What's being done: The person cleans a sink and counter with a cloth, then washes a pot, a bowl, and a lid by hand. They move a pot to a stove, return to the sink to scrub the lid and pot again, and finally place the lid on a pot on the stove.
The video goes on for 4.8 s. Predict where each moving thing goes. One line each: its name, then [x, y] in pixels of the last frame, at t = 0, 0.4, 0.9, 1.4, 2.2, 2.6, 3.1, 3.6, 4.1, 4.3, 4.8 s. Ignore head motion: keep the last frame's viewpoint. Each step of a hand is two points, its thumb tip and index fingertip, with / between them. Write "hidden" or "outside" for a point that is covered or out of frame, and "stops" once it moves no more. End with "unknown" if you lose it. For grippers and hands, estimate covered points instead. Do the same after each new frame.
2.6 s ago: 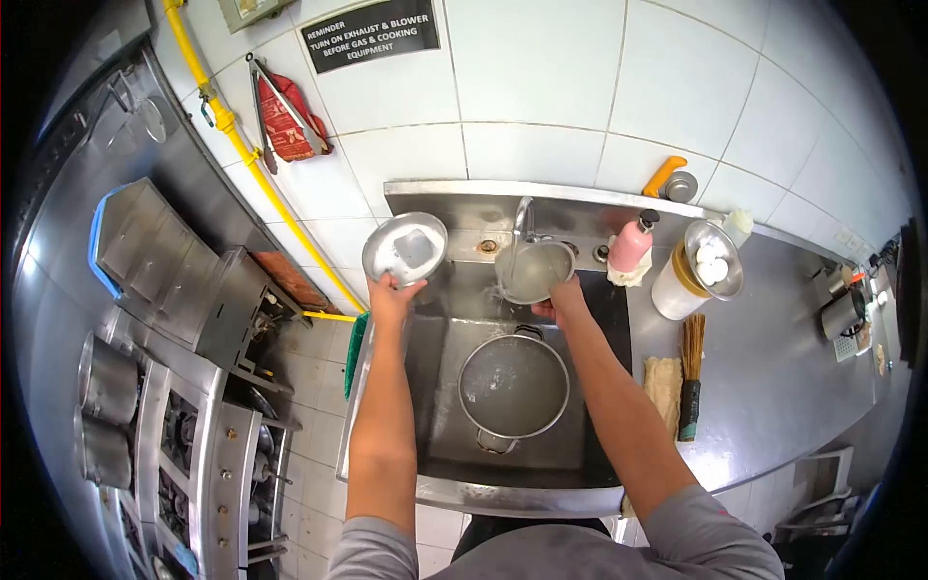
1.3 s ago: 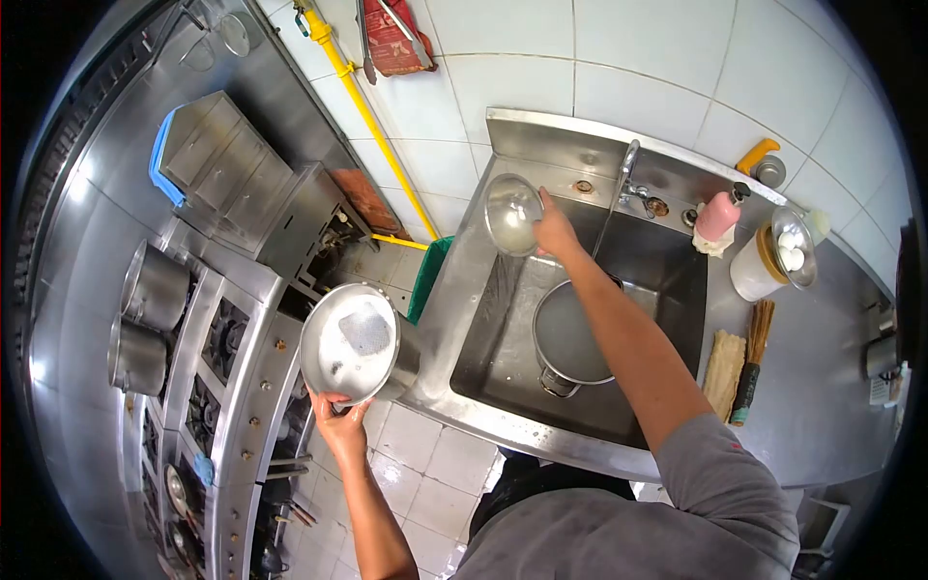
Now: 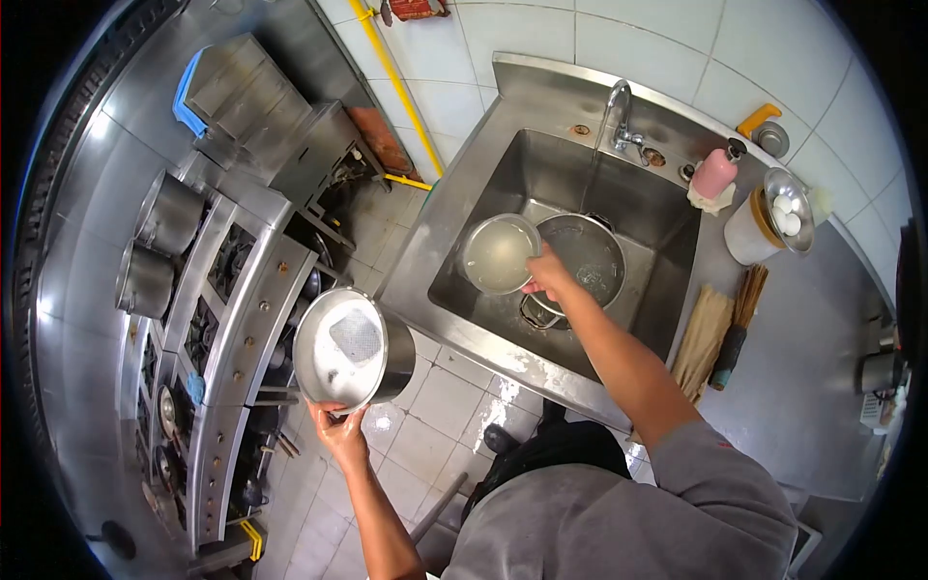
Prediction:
steel pot with soapy water and scrubber: [349, 349] [348, 358] [384, 317] [457, 163] [513, 105] stops
small steel bowl: [502, 254] [550, 308] [647, 256] [586, 255] [570, 284] [557, 281] [485, 266] [529, 246] [542, 293] [571, 293] [615, 243]
left hand: [365, 401]/[341, 405] [358, 412]/[337, 413] [383, 372]/[363, 369] [467, 200]/[441, 201] [473, 147]/[461, 136] [466, 350]/[449, 320] [445, 256]/[420, 235] [462, 259]/[448, 239] [499, 318]/[501, 313] [474, 236]/[467, 220] [543, 236]/[534, 214]
right hand: [528, 259]/[530, 240] [581, 307]/[575, 273] [675, 261]/[653, 231] [618, 258]/[622, 225] [603, 269]/[597, 251] [580, 286]/[579, 270] [500, 280]/[506, 262] [552, 255]/[553, 237] [578, 302]/[581, 261] [607, 306]/[612, 264] [648, 266]/[659, 227]

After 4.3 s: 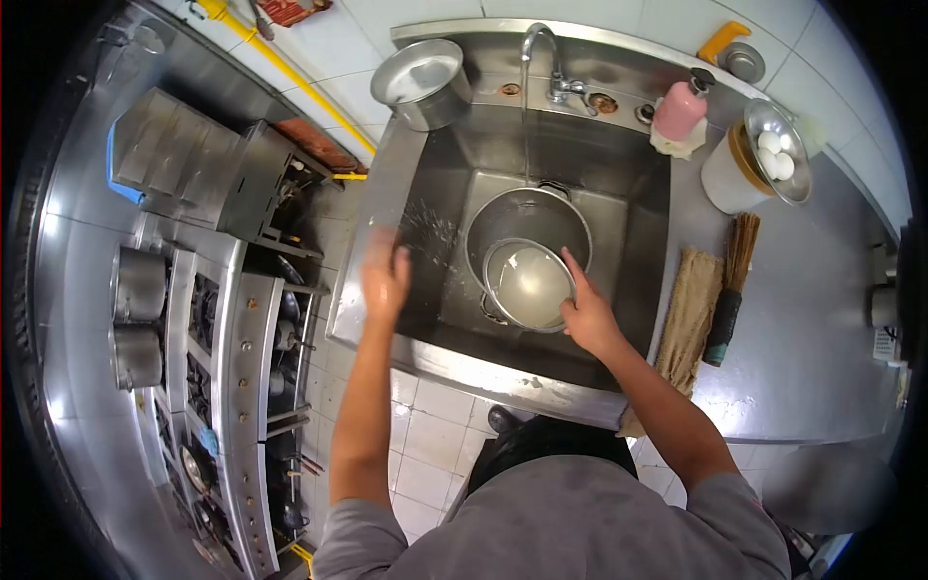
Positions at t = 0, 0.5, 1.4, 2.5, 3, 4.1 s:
small steel bowl: [529, 284] [571, 217] [562, 210] stops
tan cleaning cloth: [686, 326] [686, 326] [668, 367] [797, 318] [808, 400] [466, 376]
left hand: [405, 250]/[393, 233] [484, 227]/[470, 204] [532, 237]/[527, 237] [593, 352]/[591, 331] [697, 425]/[706, 403] [422, 481]/[407, 469]
right hand: [568, 302]/[567, 250] [611, 245]/[617, 196] [640, 410]/[668, 384] [798, 342]/[805, 325] [803, 406]/[820, 401] [489, 400]/[465, 392]

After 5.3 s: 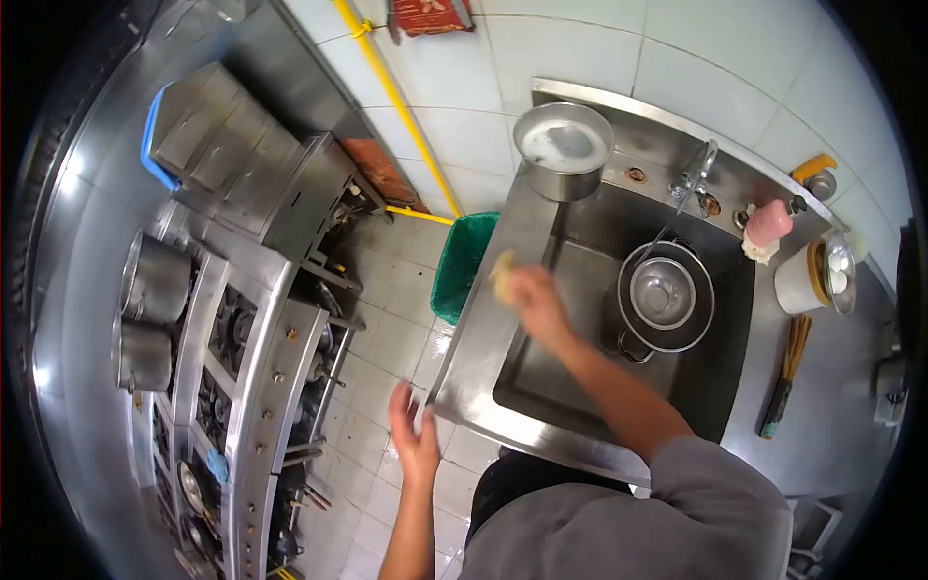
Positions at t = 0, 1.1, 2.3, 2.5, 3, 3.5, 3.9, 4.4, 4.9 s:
steel pot with soapy water and scrubber: [563, 148] [537, 100] [559, 142] [559, 144] [559, 144] [559, 144] [559, 144] [558, 142] [514, 159]
tan cleaning cloth: [505, 277] hidden [638, 294] [627, 302] [584, 331] [595, 350] [616, 320] [650, 178] [640, 162]
left hand: [432, 407]/[409, 383] [542, 137]/[517, 124] [568, 178]/[533, 147] [596, 267]/[580, 243] [586, 282]/[604, 287] [587, 312]/[605, 320] [591, 279]/[593, 283] [574, 176]/[548, 157] [516, 200]/[490, 192]
right hand: [513, 288]/[511, 277] [533, 194]/[531, 177] [637, 298]/[644, 289] [629, 312]/[633, 306] [582, 335]/[598, 311] [615, 309]/[603, 315] [627, 322]/[630, 308] [654, 183]/[675, 168] [615, 168]/[638, 154]

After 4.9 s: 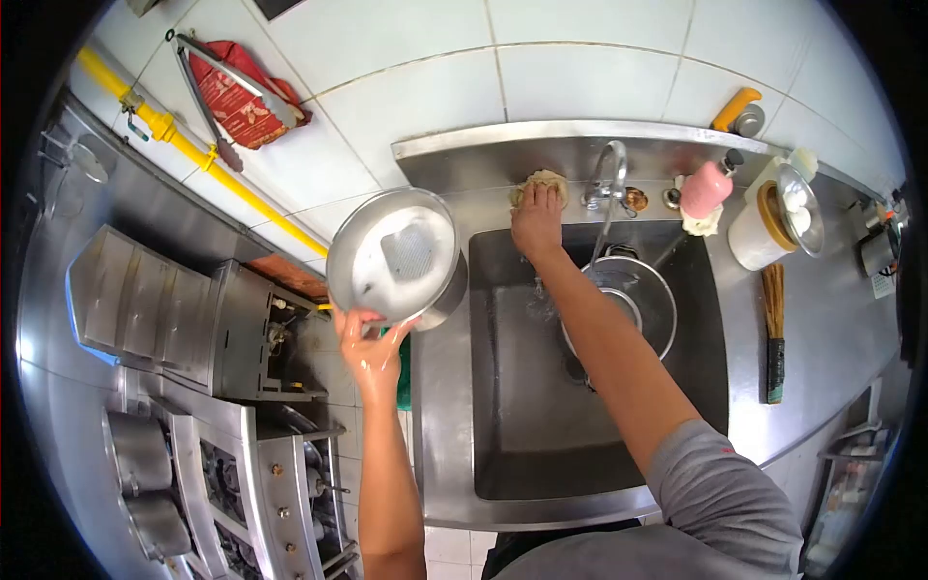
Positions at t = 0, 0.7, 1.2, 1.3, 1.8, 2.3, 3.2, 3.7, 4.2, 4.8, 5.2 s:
steel pot with soapy water and scrubber: [396, 260] [316, 352] [313, 391] [313, 398] [307, 423] [303, 428] [335, 410] [431, 253] [448, 212] stops
tan cleaning cloth: [541, 188] [408, 278] [422, 205] [427, 204] [414, 277] [417, 336] [436, 376] [503, 484] [633, 428] [422, 489] [571, 516]
left hand: [411, 315]/[380, 320] [339, 413]/[306, 418] [337, 452]/[304, 457] [337, 459]/[305, 463] [333, 482]/[301, 485] [325, 486]/[296, 488] [356, 472]/[323, 476] [446, 302]/[412, 304] [450, 259]/[413, 237] [366, 521]/[356, 507] [420, 548]/[414, 535]
right hand: [515, 208]/[535, 180] [419, 297]/[414, 291] [431, 214]/[434, 186] [425, 225]/[430, 200] [428, 256]/[422, 247] [426, 352]/[418, 334] [430, 420]/[426, 412] [528, 479]/[518, 473] [641, 405]/[618, 387] [434, 504]/[419, 485] [608, 516]/[600, 503]

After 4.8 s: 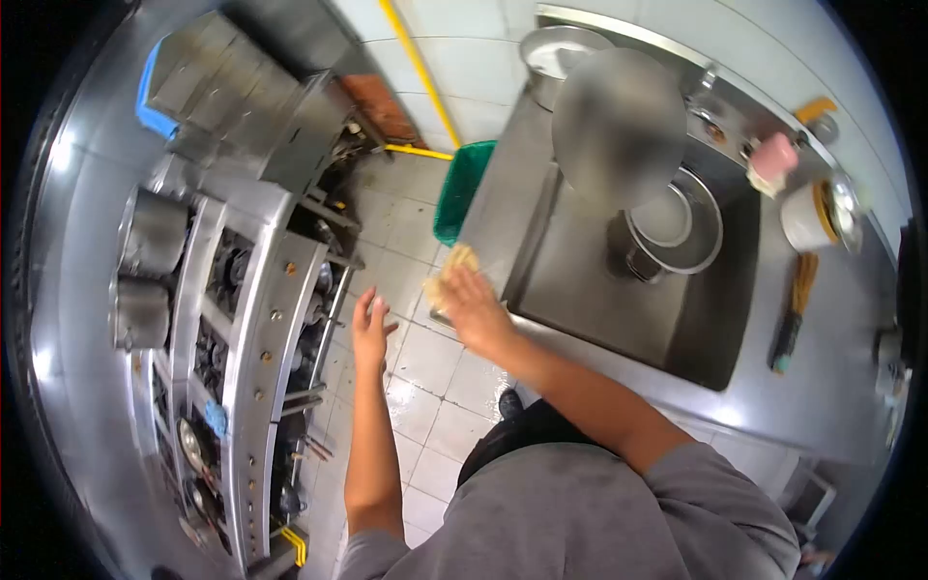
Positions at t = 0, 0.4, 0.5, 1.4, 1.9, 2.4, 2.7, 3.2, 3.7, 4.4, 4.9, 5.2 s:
tan cleaning cloth: [452, 277] [581, 366] [638, 386] [726, 396] [771, 285] [833, 344] [826, 399] [842, 264] [775, 324] [802, 360] [795, 282] [777, 215]
bamboo wok brush: [795, 312] [795, 312] [795, 312] [795, 312] [795, 312] [795, 312] [792, 301] [706, 329] [750, 325] [673, 303] [583, 292] [566, 310]
left hand: [380, 295]/[374, 284] [409, 365]/[406, 354] [414, 371]/[411, 361] [424, 376]/[424, 369] [609, 316]/[609, 299] [791, 349]/[802, 321] [791, 349]/[807, 308] [714, 375]/[716, 321] [754, 373]/[761, 320] [679, 359]/[676, 294] [586, 350]/[579, 282] [563, 367]/[559, 303]
right hand: [458, 297]/[451, 272] [613, 384]/[611, 364] [671, 399]/[672, 380] [728, 410]/[731, 401] [768, 281]/[772, 277] [849, 333]/[848, 327] [821, 399]/[830, 395] [835, 270]/[841, 261] [764, 297]/[768, 282] [795, 365]/[795, 359] [780, 277]/[785, 271] [767, 219]/[768, 207]

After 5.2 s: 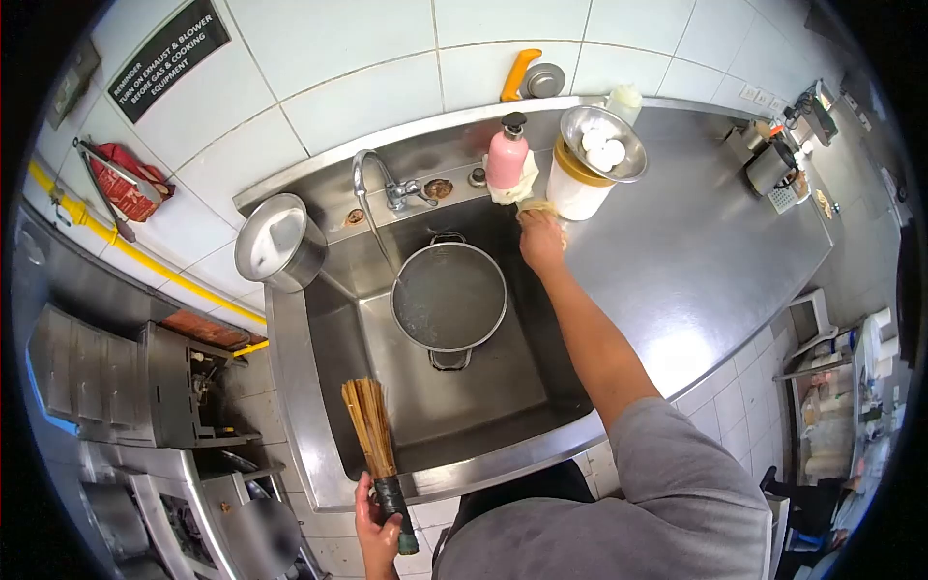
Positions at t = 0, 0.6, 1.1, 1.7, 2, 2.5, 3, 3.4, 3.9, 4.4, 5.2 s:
tan cleaning cloth: [539, 213] [573, 230] [607, 207] [578, 292] [649, 336] [547, 436] [358, 486] [350, 465] stops
bamboo wok brush: [381, 467] [529, 360] [526, 370] [558, 289] [558, 231] [559, 239] stops
white plastic tub with yellow lid: [577, 188] [578, 184] [566, 159] stops
left hand: [400, 515]/[364, 472] [527, 416]/[519, 362] [536, 416]/[520, 370] [575, 330]/[562, 285] [590, 267]/[570, 238] [479, 399]/[464, 385] [363, 477]/[332, 459] [342, 463]/[331, 450] stops
right hand: [531, 227]/[526, 214] [580, 192]/[592, 185] [592, 215]/[597, 199] [598, 304]/[587, 297] [666, 320]/[658, 308] [566, 448]/[552, 445] [342, 474]/[340, 469] [444, 371]/[433, 356] [447, 360]/[448, 353] [458, 359]/[461, 355] [453, 366]/[452, 360]

